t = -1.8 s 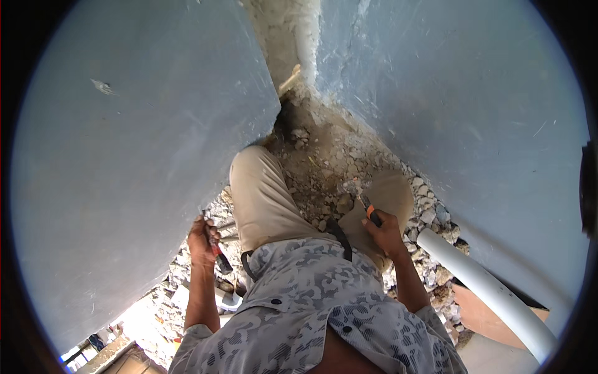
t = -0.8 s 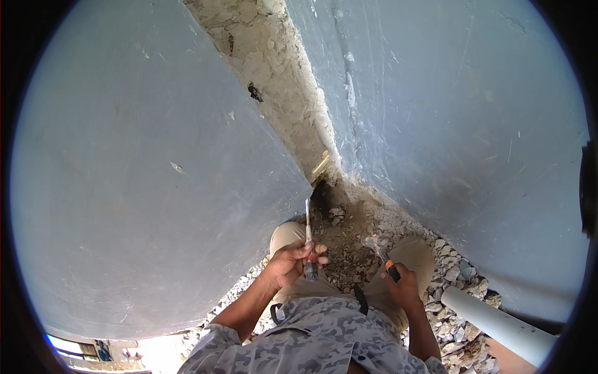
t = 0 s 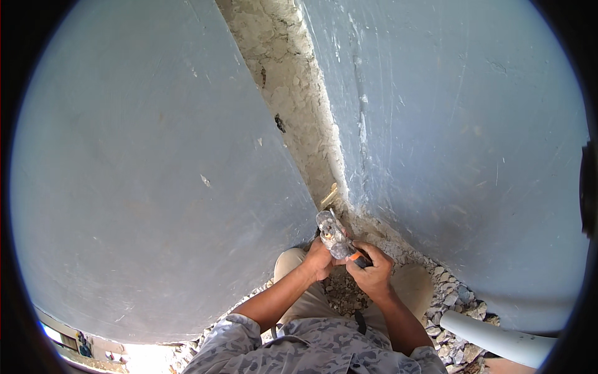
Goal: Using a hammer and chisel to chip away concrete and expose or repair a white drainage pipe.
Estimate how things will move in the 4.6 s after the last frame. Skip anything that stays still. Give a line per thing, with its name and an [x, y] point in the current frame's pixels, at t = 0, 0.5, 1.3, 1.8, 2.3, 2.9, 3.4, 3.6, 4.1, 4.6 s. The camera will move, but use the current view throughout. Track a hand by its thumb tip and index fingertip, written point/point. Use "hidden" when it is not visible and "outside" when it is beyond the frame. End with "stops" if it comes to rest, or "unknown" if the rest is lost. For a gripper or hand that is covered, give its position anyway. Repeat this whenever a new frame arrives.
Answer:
ball-peen hammer with orange and black handle: [351, 252] [349, 241] [279, 142] [285, 137] [302, 133] [300, 149] [326, 118] [341, 110] [331, 81] [350, 96]
screwdriver with red and black handle: [326, 245] [320, 231] [182, 212] stops
left hand: [343, 233]/[346, 236] [338, 250]/[333, 241] [183, 200]/[169, 194] stops
right hand: [349, 259]/[356, 244] [345, 247]/[353, 236] [290, 119]/[284, 126] [295, 118]/[295, 124] [298, 114]/[297, 120] [297, 126]/[299, 131] [322, 119]/[327, 113] [333, 116]/[332, 115] [327, 89]/[326, 87] [343, 104]/[344, 104]

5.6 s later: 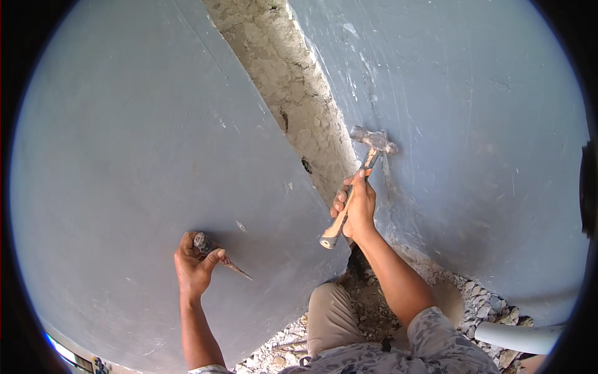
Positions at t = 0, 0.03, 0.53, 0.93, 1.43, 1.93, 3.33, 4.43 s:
ball-peen hammer with orange and black handle: [355, 187] [352, 188] [334, 191] [335, 190] [349, 191] [418, 180] [344, 79] [362, 66]
screwdriver with red and black handle: [221, 258] [221, 258] [220, 259] [221, 258] [222, 258] [297, 132] [302, 110] [306, 108]
left hand: [223, 248]/[209, 241] [223, 247]/[209, 241] [222, 248]/[208, 242] [224, 247]/[210, 241] [225, 246]/[211, 240] [299, 127]/[286, 117] [311, 110]/[300, 102] [308, 110]/[296, 101]
right hand: [355, 169]/[345, 179] [356, 168]/[344, 179] [341, 167]/[328, 182] [339, 167]/[331, 181] [339, 180]/[341, 193] [407, 183]/[403, 175] [326, 72]/[338, 74] [339, 69]/[352, 73]

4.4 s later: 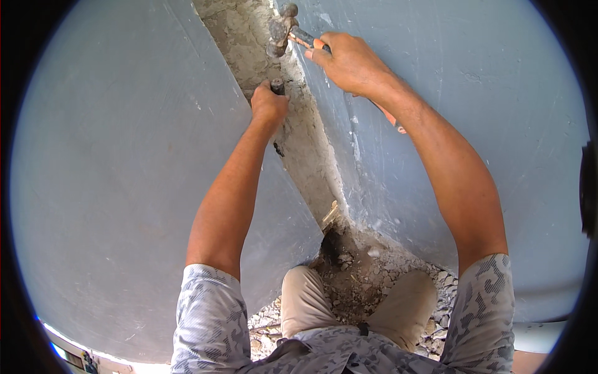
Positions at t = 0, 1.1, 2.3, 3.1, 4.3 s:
ball-peen hammer with orange and black handle: [329, 54] [350, 37] [368, 80] [296, 48] [308, 48]
screwdriver with red and black handle: [278, 94] [273, 82] [272, 61] [265, 78] [268, 82]
left hand: [279, 96]/[268, 88] [281, 85]/[273, 78] [285, 63]/[266, 57] [276, 83]/[262, 82] [280, 86]/[264, 82]
right hand: [306, 57]/[319, 61] [313, 14]/[326, 24] [352, 80]/[362, 84] [276, 49]/[296, 53] [284, 47]/[300, 54]

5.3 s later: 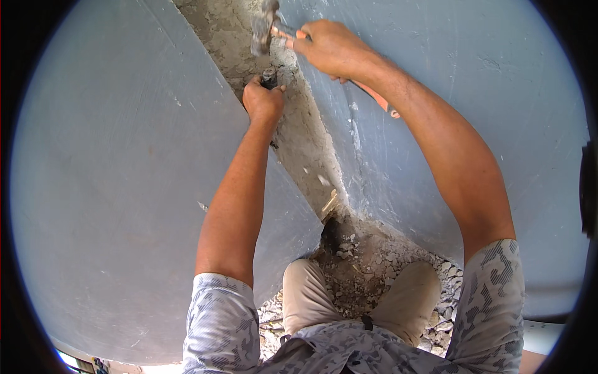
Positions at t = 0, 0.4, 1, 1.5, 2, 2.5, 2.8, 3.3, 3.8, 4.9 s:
ball-peen hammer with orange and black handle: [318, 50] [328, 70] [334, 39] [333, 47] [332, 75] [333, 104] [330, 72] [356, 94] [368, 53] [353, 53]
screwdriver with red and black handle: [268, 86] [273, 93] [276, 93] [278, 97] [283, 101] [285, 111] [281, 110] [281, 89] [287, 87] [289, 102]
left hand: [285, 87]/[267, 81] [288, 94]/[271, 86] [289, 97]/[273, 90] [290, 99]/[275, 93] [294, 107]/[279, 99] [295, 115]/[282, 108] [294, 115]/[281, 110] [292, 96]/[279, 89] [299, 93]/[292, 84] [297, 105]/[289, 98]
right hand: [292, 41]/[309, 47] [303, 61]/[322, 65] [309, 31]/[320, 39] [311, 45]/[320, 47] [315, 68]/[326, 71] [313, 88]/[324, 91] [317, 75]/[328, 81] [336, 89]/[349, 93] [345, 43]/[354, 55] [328, 40]/[345, 50]

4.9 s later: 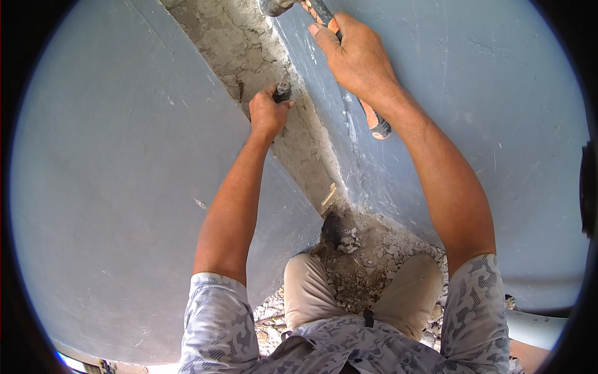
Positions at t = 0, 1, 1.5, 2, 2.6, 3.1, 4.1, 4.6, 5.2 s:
ball-peen hammer with orange and black handle: [339, 45] [350, 56] [354, 42] [352, 55] [334, 63] [339, 33] [330, 21] [311, 75] [393, 215]
screwdriver with red and black handle: [281, 98] [278, 80] [283, 87] [277, 73] [274, 80] [269, 71] [264, 67] [281, 95] [311, 186]
left hand: [289, 101]/[280, 94] [286, 83]/[278, 74] [292, 93]/[287, 82] [288, 79]/[280, 69] [284, 85]/[276, 72] [276, 77]/[270, 65] [277, 70]/[266, 62] [286, 94]/[277, 85] [321, 187]/[314, 180]
right hand: [313, 33]/[331, 43] [329, 48]/[343, 54] [328, 30]/[339, 37] [328, 47]/[344, 54] [308, 55]/[327, 62] [311, 27]/[327, 39] [294, 14]/[311, 23] [294, 66]/[305, 66] [380, 217]/[391, 226]

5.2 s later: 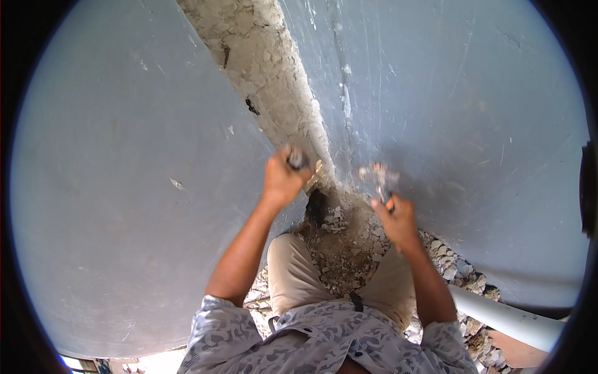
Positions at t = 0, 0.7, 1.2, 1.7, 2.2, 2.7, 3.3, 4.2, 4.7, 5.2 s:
ball-peen hammer with orange and black handle: [388, 200] [385, 250] [396, 249] [393, 237] [396, 220] [383, 203] [369, 175] [394, 155] [375, 122] [347, 120]
screwdriver with red and black handle: [300, 165] [338, 228] [335, 222] [328, 172] [324, 169] [325, 168] [320, 152] [328, 129] [319, 111] [311, 103]
left hand: [310, 166]/[303, 158] [320, 228]/[326, 227] [342, 228]/[347, 223] [330, 168]/[333, 169] [322, 164]/[327, 163] [319, 161]/[326, 161] [314, 147]/[322, 143] [320, 123]/[326, 122] [307, 108]/[319, 101] [298, 103]/[310, 92]
right hand: [373, 201]/[385, 211] [377, 258]/[387, 261] [388, 254]/[394, 260] [383, 240]/[390, 247] [386, 223]/[391, 231] [373, 206]/[379, 214] [359, 169]/[366, 178] [384, 150]/[386, 164] [364, 119]/[368, 131] [336, 105]/[350, 115]

